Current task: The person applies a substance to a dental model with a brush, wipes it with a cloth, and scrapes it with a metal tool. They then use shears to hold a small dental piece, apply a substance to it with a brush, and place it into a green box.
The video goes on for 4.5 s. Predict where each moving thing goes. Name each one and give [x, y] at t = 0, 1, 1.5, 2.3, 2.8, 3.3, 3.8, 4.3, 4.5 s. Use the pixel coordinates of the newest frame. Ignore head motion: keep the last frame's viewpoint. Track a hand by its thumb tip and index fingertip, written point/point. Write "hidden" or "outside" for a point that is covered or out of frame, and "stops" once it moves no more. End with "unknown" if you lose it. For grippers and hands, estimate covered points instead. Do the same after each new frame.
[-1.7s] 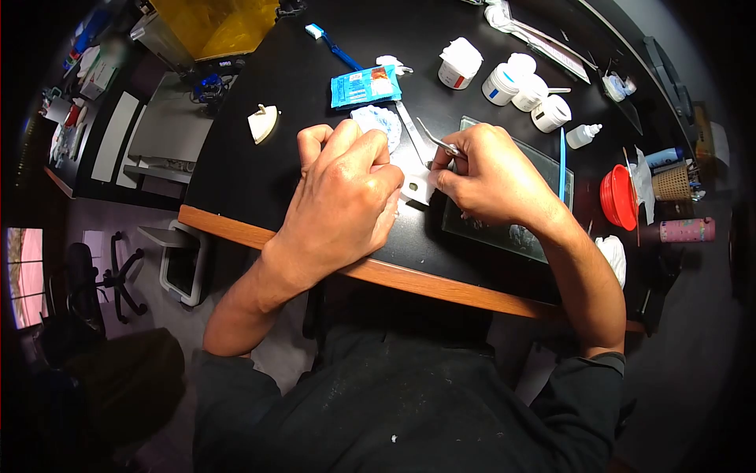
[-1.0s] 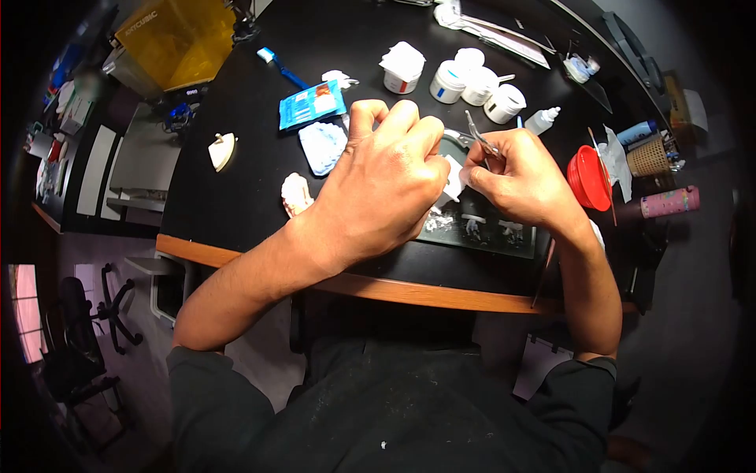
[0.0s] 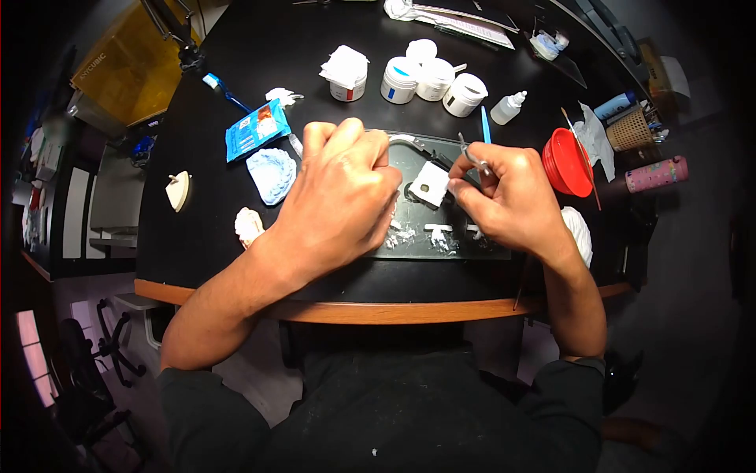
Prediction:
white square pad: [430, 186] [429, 175] [425, 175] [422, 173] [421, 174] [421, 174] [434, 160] stops
small dental crown: [425, 188] [425, 186] [423, 186] [422, 186] [422, 186] [422, 186] [426, 184] [442, 188] [440, 187]
curved metal tweezers: [477, 163] [470, 177] [455, 180] [451, 176] [450, 175] [451, 176] [458, 175] [494, 191] [488, 193]
left hand: [386, 198]/[395, 185] [371, 212]/[408, 188] stops
right hand: [458, 184]/[460, 181] [441, 189]/[438, 172] [428, 197]/[429, 177] [426, 196]/[428, 177] [426, 197]/[428, 179] [425, 197]/[429, 181] [432, 196]/[435, 178] [450, 199]/[448, 177] [447, 198]/[443, 176]

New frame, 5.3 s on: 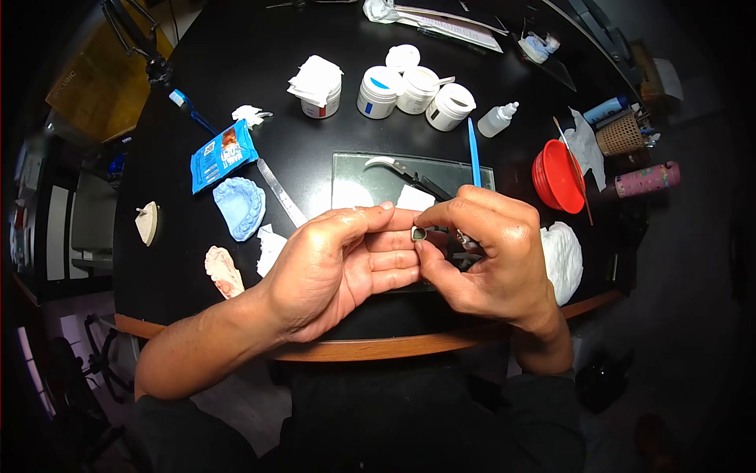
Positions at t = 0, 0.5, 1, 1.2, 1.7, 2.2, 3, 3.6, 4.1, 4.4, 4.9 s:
small dental crown: [418, 234] [411, 220] [396, 200] [392, 194] [378, 174] [380, 176] [376, 172] [404, 192] [406, 193] [408, 195] [418, 218]
curved metal tweezers: [468, 241] [478, 207] [437, 223] [432, 213] [411, 201] [411, 200] [403, 209] [451, 198] [449, 203] [443, 207] [460, 254]
left hand: [383, 203]/[430, 223] [386, 210]/[420, 209] [395, 218]/[405, 186] [392, 214]/[403, 179] [380, 198]/[388, 157] [382, 200]/[389, 157] [378, 200]/[383, 155] [351, 188]/[403, 173] [348, 185]/[407, 174] [358, 187]/[409, 176] [405, 219]/[423, 193]
right hand: [429, 244]/[423, 224] [450, 236]/[442, 194] [448, 231]/[434, 216] [441, 221]/[435, 214] [415, 206]/[419, 203] [420, 210]/[415, 197] [419, 213]/[413, 197] [396, 204]/[419, 186] [399, 201]/[417, 186] [403, 205]/[418, 188] [419, 229]/[427, 209]

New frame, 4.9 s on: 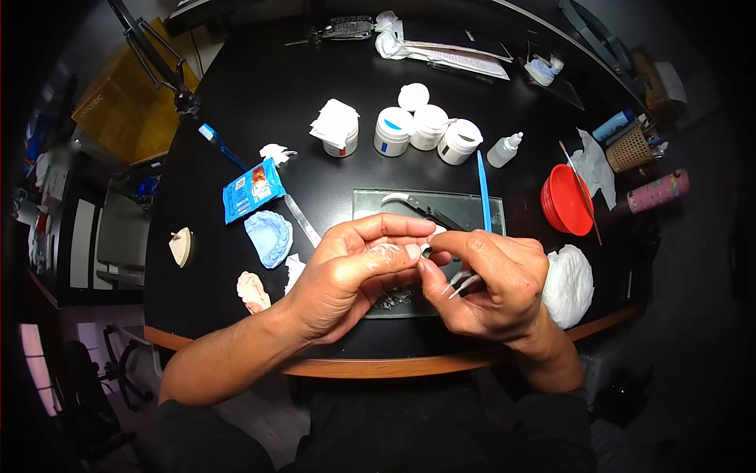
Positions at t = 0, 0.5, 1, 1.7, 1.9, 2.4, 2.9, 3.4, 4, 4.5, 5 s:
small dental crown: [425, 251] [425, 255] [422, 256] [421, 257] [421, 256] [422, 258] [422, 256] [423, 256] [403, 226] [410, 236] [411, 238]
curved metal tweezers: [462, 281] [460, 297] [456, 301] [454, 301] [453, 300] [454, 302] [454, 303] [463, 296] [438, 241] [432, 255] [425, 258]
left hand: [413, 252]/[431, 228] [413, 266]/[430, 230] [415, 269]/[431, 228] [417, 268]/[431, 228] [417, 267]/[431, 231] [411, 265]/[427, 229] [413, 267]/[429, 228] [415, 264]/[425, 225] [398, 243]/[399, 188] [401, 254]/[407, 201] [404, 255]/[409, 204]
right hand: [426, 260]/[432, 243] [430, 267]/[434, 246] [430, 267]/[431, 246] [432, 268]/[431, 249] [432, 269]/[431, 248] [432, 270]/[430, 247] [433, 269]/[428, 247] [438, 273]/[443, 243] [445, 258]/[422, 255] [446, 265]/[411, 255] [440, 263]/[408, 255]

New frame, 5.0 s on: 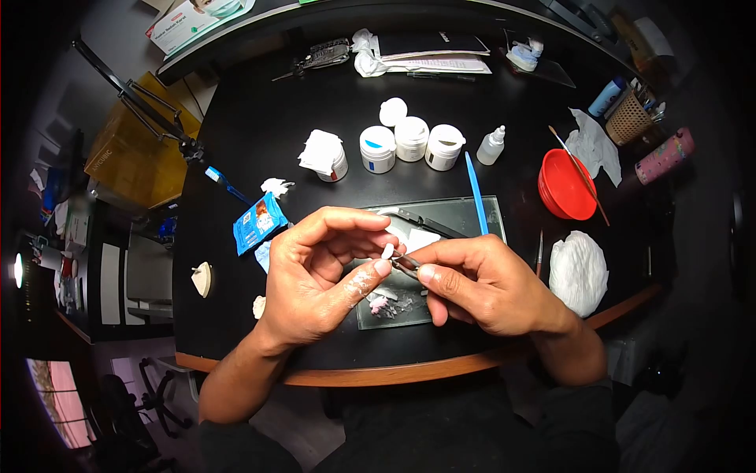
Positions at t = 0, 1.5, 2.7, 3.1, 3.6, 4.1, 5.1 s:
small dental crown: [387, 251] [388, 252] [393, 240] [384, 234] [367, 248] [320, 219] [390, 238]
curved metal tweezers: [410, 267] [414, 272] [413, 250] [422, 248] [398, 254] [388, 249] [370, 240]
left hand: [384, 267]/[382, 220] [385, 269]/[382, 222] [389, 273]/[377, 195] [397, 261]/[412, 250] [398, 262]/[418, 245] [326, 239]/[341, 238] [364, 245]/[368, 244]
right hand: [423, 270]/[395, 266] [435, 277]/[398, 267] [416, 259]/[396, 229] [421, 259]/[418, 189] [408, 270]/[409, 190] [603, 165]/[593, 139] [563, 290]/[548, 281]

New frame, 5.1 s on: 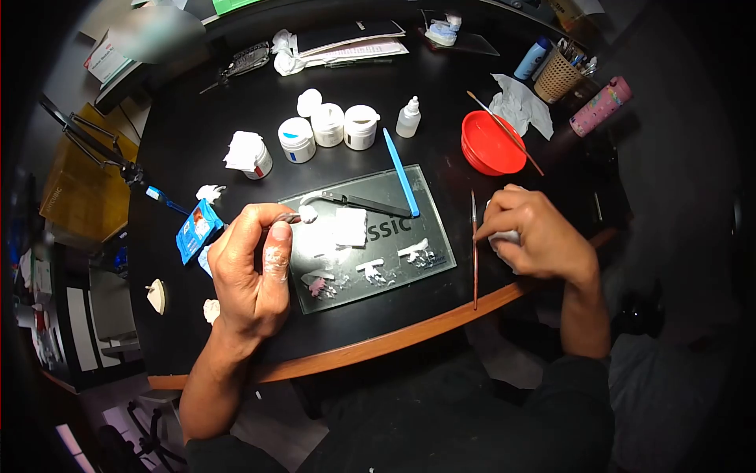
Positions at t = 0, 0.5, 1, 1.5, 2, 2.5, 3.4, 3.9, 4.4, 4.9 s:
small dental crown: [307, 214] [302, 202] [299, 201] [305, 204] [298, 203] [321, 218] [330, 221] stops
curved metal tweezers: [288, 219] [282, 210] [281, 208] [281, 212] [268, 215] [294, 221] [308, 225] stops
red-brown handled brush: [475, 251] [476, 256] [536, 153] [568, 242] [473, 260] [462, 266] [464, 303] [460, 304] [538, 157] [559, 241]
left hand: [282, 224]/[289, 224] [277, 220]/[286, 217] [278, 219]/[288, 218] [279, 219]/[285, 216] [269, 231]/[275, 221] [282, 238]/[286, 227] [298, 235]/[298, 237] [297, 232]/[297, 233] [296, 230]/[294, 233] [299, 231]/[303, 229]
right hand: [502, 241]/[484, 235] [492, 246]/[485, 246] [526, 159]/[531, 153] [572, 232]/[575, 246] [473, 266]/[461, 242] [469, 260]/[445, 232] [448, 283]/[445, 275] [443, 285]/[440, 277] [517, 152]/[518, 148] [546, 230]/[548, 222]

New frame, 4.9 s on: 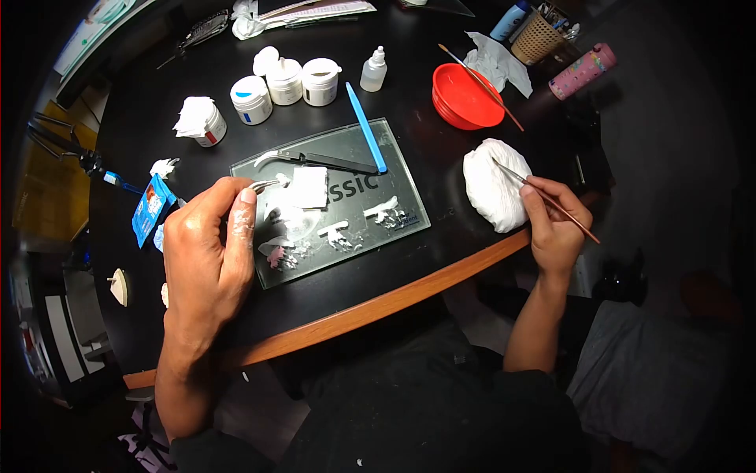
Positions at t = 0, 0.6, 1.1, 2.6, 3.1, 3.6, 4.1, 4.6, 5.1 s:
small dental crown: [281, 180] [281, 177] [283, 178] [283, 185] [277, 186] [270, 184] [269, 185] [259, 180] [218, 136]
curved metal tweezers: [259, 186] [259, 184] [260, 185] [259, 190] [253, 187] [251, 186] [250, 187] [240, 184] [199, 150]
red-brown handled brush: [546, 199] [519, 224] [446, 268] [494, 192] outside outside outside hidden outside
left hand: [247, 193]/[253, 192] [247, 191]/[249, 197] [248, 194]/[249, 198] [245, 205]/[245, 209] [243, 208]/[241, 206] [242, 203]/[237, 201] [244, 205]/[239, 207] [229, 201]/[229, 201] [182, 175]/[199, 165]
right hand: [530, 187]/[531, 178] [509, 218]/[504, 200] [418, 249]/[411, 235] [487, 179]/[408, 142] outside outside outside unknown

